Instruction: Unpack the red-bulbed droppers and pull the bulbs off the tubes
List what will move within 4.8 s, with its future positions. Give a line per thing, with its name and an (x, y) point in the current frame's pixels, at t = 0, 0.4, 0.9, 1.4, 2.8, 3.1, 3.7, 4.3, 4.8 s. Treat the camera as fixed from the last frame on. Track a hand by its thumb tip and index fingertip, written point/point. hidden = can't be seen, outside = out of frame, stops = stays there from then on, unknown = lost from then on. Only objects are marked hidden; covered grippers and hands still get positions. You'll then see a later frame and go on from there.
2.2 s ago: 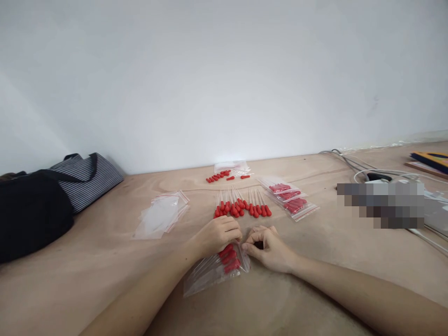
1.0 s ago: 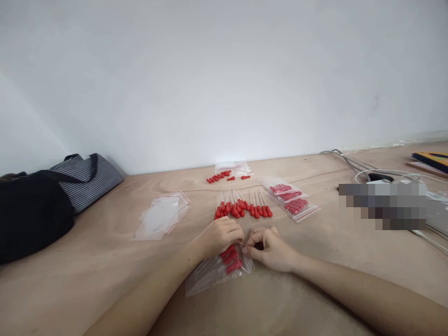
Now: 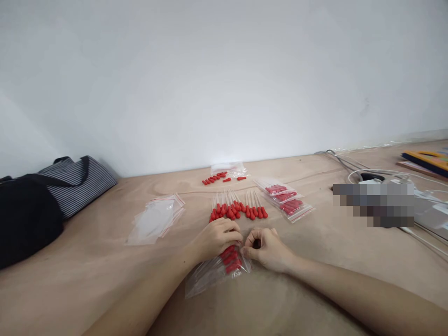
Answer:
clear zip bag: (218, 269) (217, 269) (218, 268) (218, 268) (220, 267) (220, 267) (223, 261) (222, 252) (223, 253)
left hand: (240, 239)/(239, 245) (240, 239)/(240, 248) (240, 239)/(238, 246) (240, 238)/(239, 247) (239, 239)/(240, 246) (239, 240)/(239, 248) (233, 258)/(235, 236) (220, 276)/(223, 238) (218, 273)/(223, 244)
right hand: (243, 251)/(249, 254) (243, 252)/(249, 255) (243, 253)/(249, 255) (242, 253)/(249, 256) (242, 242)/(246, 253) (245, 243)/(248, 255) (249, 241)/(245, 241) (242, 246)/(234, 237) (242, 267)/(235, 243)

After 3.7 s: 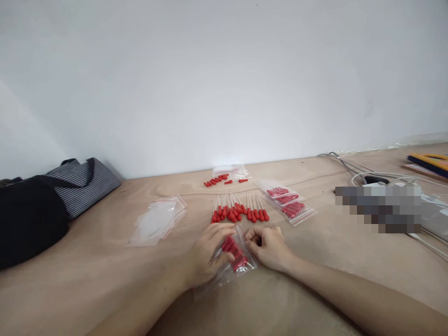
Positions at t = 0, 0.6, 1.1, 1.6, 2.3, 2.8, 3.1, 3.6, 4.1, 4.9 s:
clear zip bag: (224, 264) (223, 254) stops
bunch of red-bulbed droppers: hidden hidden hidden hidden (234, 256) (250, 250) (253, 253) (265, 252) (271, 213) (271, 211)
left hand: (234, 261)/(236, 239) (221, 279)/(224, 240) (218, 276)/(224, 247) (219, 274)/(224, 248) (217, 271)/(226, 251) (215, 268)/(223, 250) (215, 266)/(222, 249) stops
right hand: (250, 244)/(246, 244) (243, 249)/(235, 240) (243, 270)/(236, 245) (242, 270)/(230, 246) (244, 263)/(231, 252) (259, 257)/(250, 251) (255, 262)/(254, 254) (269, 264)/(271, 256) (261, 210)/(270, 218) (259, 202)/(264, 203)

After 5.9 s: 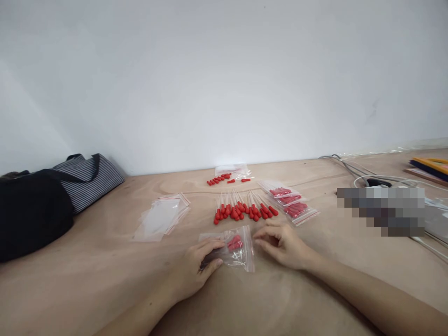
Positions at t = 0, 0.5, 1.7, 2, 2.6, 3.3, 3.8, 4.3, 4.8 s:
clear zip bag: (226, 249) (226, 249) (216, 253) (213, 251) (135, 227) (142, 234) (142, 234) (143, 231) (143, 231)
clear zip bag: (274, 189) (274, 189) (274, 189) (274, 189) (274, 189) (275, 191) (262, 182) (226, 252) (224, 255)
small bunch of red-bulbed droppers: (228, 245) (234, 248) (274, 204) (269, 204) (270, 204) (268, 204) (268, 204) (268, 204) hidden
left hand: (219, 260)/(226, 246) (222, 260)/(230, 245) (205, 248)/(201, 235) (201, 237)/(200, 236) (148, 218)/(138, 214) (186, 229)/(176, 214) (183, 229)/(170, 211) (218, 259)/(226, 251) (245, 245)/(257, 243)
right hand: (260, 240)/(255, 238) (244, 255)/(238, 245) (271, 207)/(270, 202) (270, 211)/(267, 203) (273, 212)/(268, 206) (281, 193)/(280, 195) (281, 185)/(282, 186) (262, 245)/(255, 246) (256, 257)/(254, 259)

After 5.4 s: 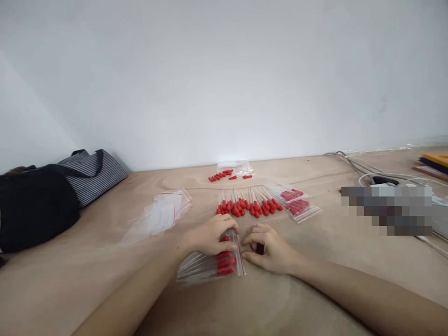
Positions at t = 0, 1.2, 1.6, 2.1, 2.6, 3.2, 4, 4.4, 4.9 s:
clear zip bag: (212, 259) (215, 278) (216, 279) (218, 278) (220, 278) (222, 278) (227, 254) (229, 244) (228, 243)
left hand: (233, 249)/(237, 239) (239, 243)/(242, 250) (234, 240)/(242, 253) (243, 242)/(245, 253) (241, 240)/(244, 254) (242, 244)/(238, 255) (228, 276)/(236, 240) (228, 261)/(235, 235) (230, 260)/(237, 241)
right hand: (244, 256)/(243, 253) (252, 256)/(249, 260) (250, 253)/(247, 256) (251, 252)/(251, 258) (250, 251)/(251, 257) (245, 255)/(239, 247) (255, 247)/(241, 250) (251, 250)/(238, 238) (245, 252)/(242, 244)

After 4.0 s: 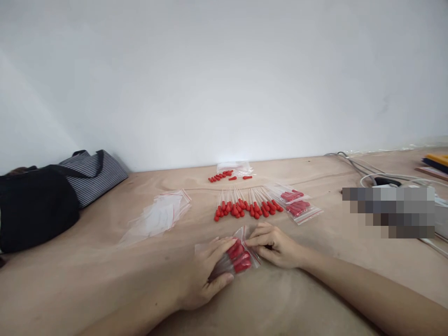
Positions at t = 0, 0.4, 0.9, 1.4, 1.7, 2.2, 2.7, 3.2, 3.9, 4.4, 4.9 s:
clear zip bag: (227, 256) (229, 246) stops
red-bulbed droppers: hidden hidden hidden hidden (234, 249) (251, 241) (280, 200) (263, 202) (264, 203) hidden hidden
red-bulbed droppers: hidden hidden hidden hidden hidden hidden hidden hidden (227, 243) (231, 247) (239, 239)
left hand: (228, 278)/(236, 241) (228, 263)/(235, 237) (230, 261)/(237, 243) (229, 262)/(237, 247) (230, 261)/(238, 247) (227, 262)/(234, 246) (226, 261)/(234, 246) (226, 261)/(233, 246) (226, 261)/(232, 240) (223, 261)/(228, 234) (224, 260)/(227, 235)
right hand: (255, 249)/(241, 252) (251, 252)/(238, 240) (245, 254)/(241, 246) (245, 252)/(240, 246) (247, 249)/(241, 249) (262, 242)/(259, 235) (284, 204)/(286, 202) (260, 204)/(261, 206) (249, 247)/(242, 242) (244, 261)/(241, 248) (247, 241)/(246, 239)

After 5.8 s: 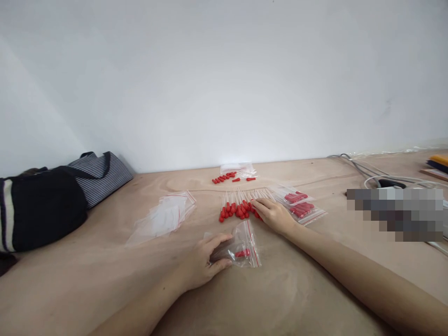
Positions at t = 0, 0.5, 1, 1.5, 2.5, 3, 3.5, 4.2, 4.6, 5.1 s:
clear zip bag: (232, 246) (233, 246) (231, 249) (229, 246) (164, 213) (165, 215) (164, 214) (163, 212) (162, 218) (162, 218)
clear zip bag of red-bulbed droppers: (290, 195) (290, 195) (290, 195) (290, 195) (290, 195) (290, 195) (291, 195) (299, 186) (234, 246) (231, 255)
red-bulbed dropper: (233, 255) (234, 256) (236, 255) (275, 216) (242, 206) hidden hidden hidden hidden hidden
left hand: (229, 262)/(234, 239) (229, 262)/(234, 238) (230, 262)/(234, 238) (227, 263)/(231, 238) (159, 208)/(153, 212) (172, 218)/(171, 210) (173, 221)/(168, 212) (184, 216)/(182, 204) (209, 242)/(219, 231) (239, 270)/(245, 260)
right hand: (258, 209)/(250, 205) (263, 231)/(260, 227) (249, 264)/(246, 262) (286, 216)/(283, 213) (236, 207)/(240, 210) (287, 203)/(288, 197) (302, 204)/(289, 197) (315, 188)/(313, 191) (258, 242)/(247, 245) (260, 243)/(262, 243)

